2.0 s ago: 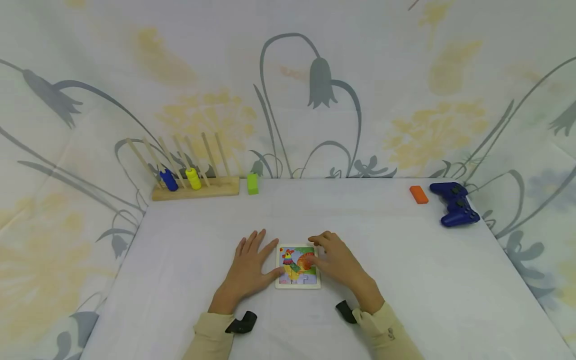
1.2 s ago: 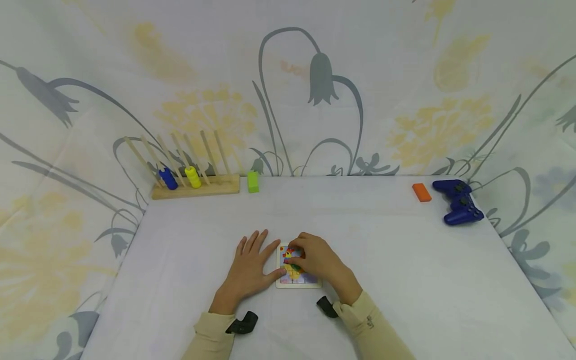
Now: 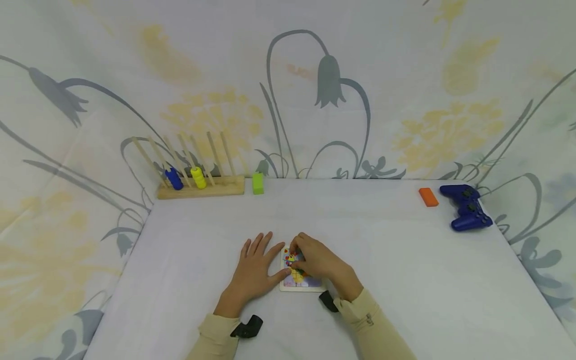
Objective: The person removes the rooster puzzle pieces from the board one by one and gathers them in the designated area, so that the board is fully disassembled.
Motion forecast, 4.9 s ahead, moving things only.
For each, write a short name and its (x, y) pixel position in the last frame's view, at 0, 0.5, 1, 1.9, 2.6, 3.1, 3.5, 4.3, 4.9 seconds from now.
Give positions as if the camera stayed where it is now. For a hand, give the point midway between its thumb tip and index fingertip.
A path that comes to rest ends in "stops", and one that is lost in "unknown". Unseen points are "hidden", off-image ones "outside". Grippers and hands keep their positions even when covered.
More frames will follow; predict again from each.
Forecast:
rooster head puzzle piece: (290, 255) (289, 254) (289, 254) (289, 254) (288, 254) (287, 255) (284, 258) (306, 231) (303, 207)
right hand: (294, 258) (293, 258) (293, 257) (295, 258) (293, 258) (293, 257) (292, 258) (312, 227) (309, 201)

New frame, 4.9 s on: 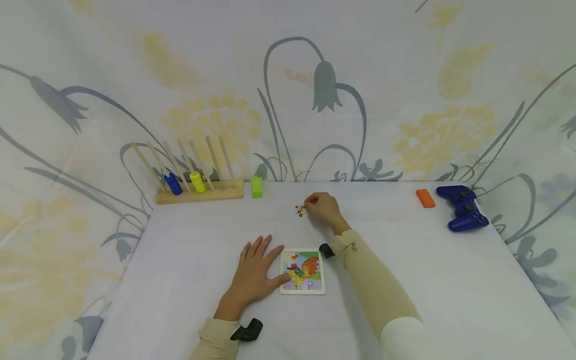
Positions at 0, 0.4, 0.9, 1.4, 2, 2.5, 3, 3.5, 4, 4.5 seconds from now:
right hand: (308, 204) (306, 208) (304, 205) (305, 204) (312, 222) (309, 253) (305, 260) stops

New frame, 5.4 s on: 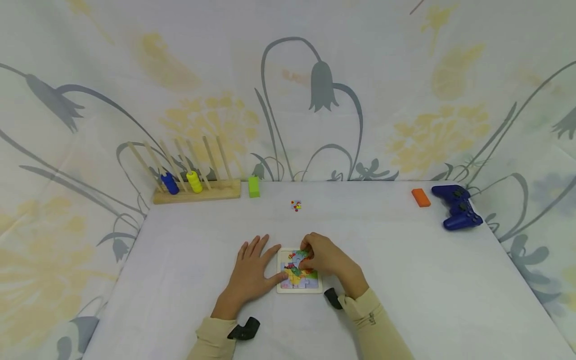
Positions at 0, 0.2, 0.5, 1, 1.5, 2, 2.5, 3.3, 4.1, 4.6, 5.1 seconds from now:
light blue puzzle piece: (298, 256) (297, 256) (298, 257) (299, 257) (298, 256) (308, 242) (315, 224) (310, 204) stops
right hand: (303, 259) (302, 259) (301, 258) (301, 258) (302, 258) (312, 244) (319, 224) (315, 204) (314, 203) (316, 203) (321, 209)

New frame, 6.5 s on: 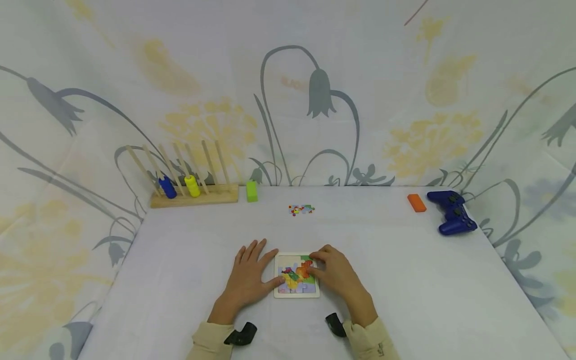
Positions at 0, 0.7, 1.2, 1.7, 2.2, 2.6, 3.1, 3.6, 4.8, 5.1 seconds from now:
green and orange puzzle piece: (306, 261) (307, 260) (306, 261) (306, 261) (306, 261) (306, 260) (318, 245) (323, 220) (319, 208) (319, 209)
right hand: (310, 263) (311, 263) (310, 263) (309, 262) (311, 260) (311, 259) (323, 244) (328, 219) (324, 207) (324, 208)

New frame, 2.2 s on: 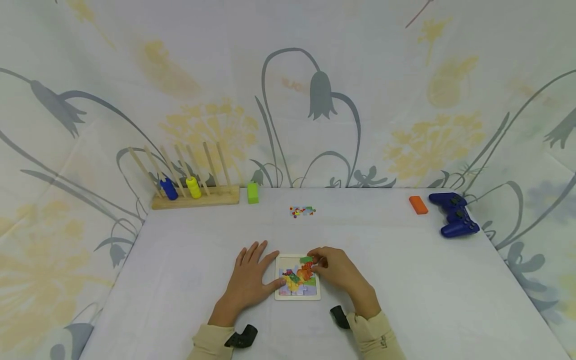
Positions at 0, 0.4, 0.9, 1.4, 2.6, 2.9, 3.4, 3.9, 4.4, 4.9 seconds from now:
green and orange puzzle piece: (307, 263) (307, 262) (319, 247) (324, 222) (320, 210) stops
right hand: (312, 262) (312, 261) (324, 246) (329, 221) (325, 209) (325, 209) (328, 208) (322, 221) (304, 253) (290, 273)

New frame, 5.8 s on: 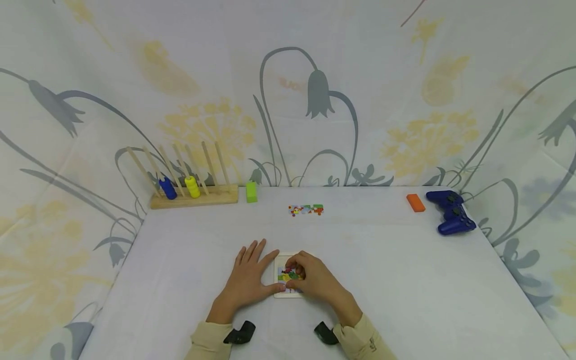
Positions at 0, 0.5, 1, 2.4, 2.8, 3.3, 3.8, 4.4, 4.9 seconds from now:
purple and yellow rooster chest puzzle piece: (284, 275) (284, 275) (284, 274) (299, 245) (299, 236) (296, 233) (296, 229) (296, 223) (296, 223)
right hand: (289, 275) (289, 274) (290, 272) (303, 244) (304, 235) (304, 233) (302, 230) (301, 224) (302, 223)

